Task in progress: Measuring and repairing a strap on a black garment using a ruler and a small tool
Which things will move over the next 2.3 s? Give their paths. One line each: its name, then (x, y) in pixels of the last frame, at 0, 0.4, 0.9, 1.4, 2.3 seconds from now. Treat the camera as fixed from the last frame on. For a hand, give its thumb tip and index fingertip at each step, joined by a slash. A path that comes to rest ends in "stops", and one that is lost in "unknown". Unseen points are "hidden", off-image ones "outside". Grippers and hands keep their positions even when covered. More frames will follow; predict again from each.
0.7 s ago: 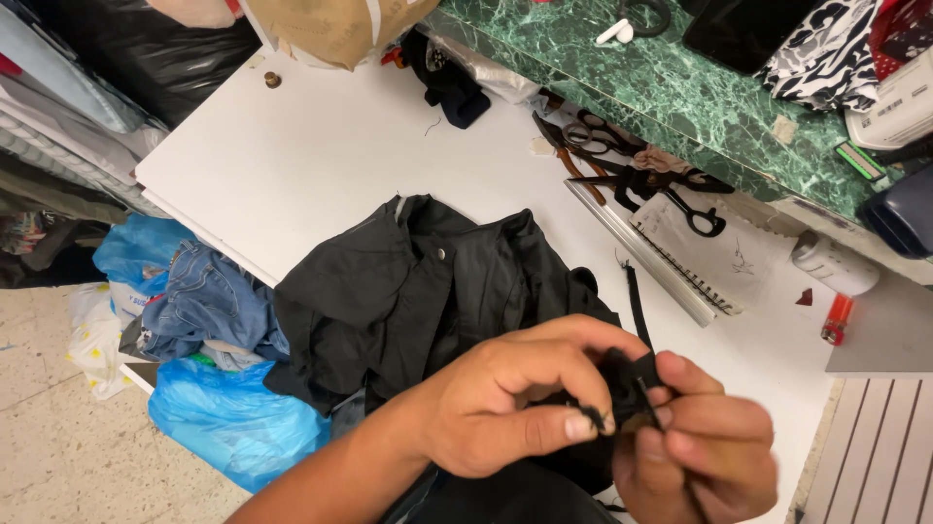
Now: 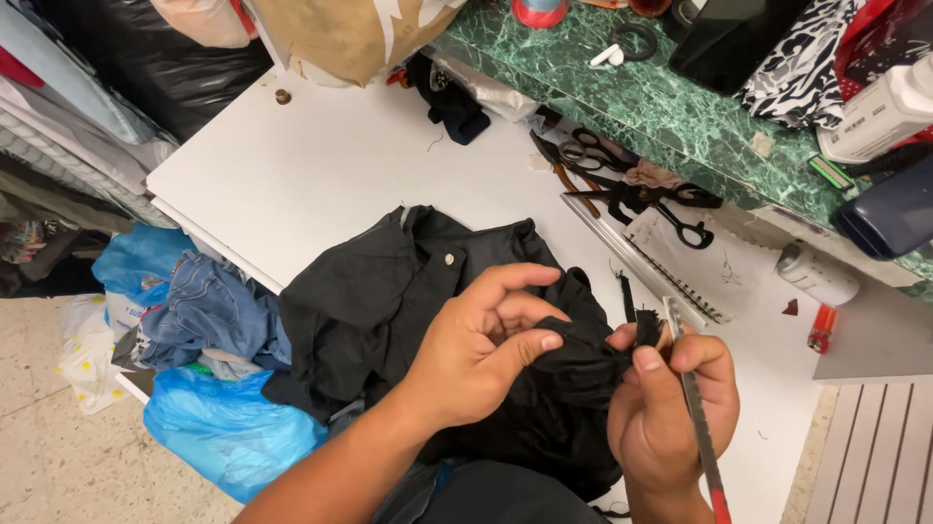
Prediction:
black garment: (445, 335) (425, 347) (438, 358) (457, 339) (436, 306)
metal utility knife with red handle: (697, 415) (667, 436) (645, 442) (624, 412) (646, 394)
left hand: (556, 334)/(553, 274) (533, 339)/(540, 300) (579, 332)/(573, 324) (507, 247)/(488, 216) (576, 357)/(541, 365)
right hand: (642, 355)/(672, 369) (610, 373)/(640, 381) (584, 390)/(614, 385) (569, 350)/(594, 363) (587, 349)/(616, 356)

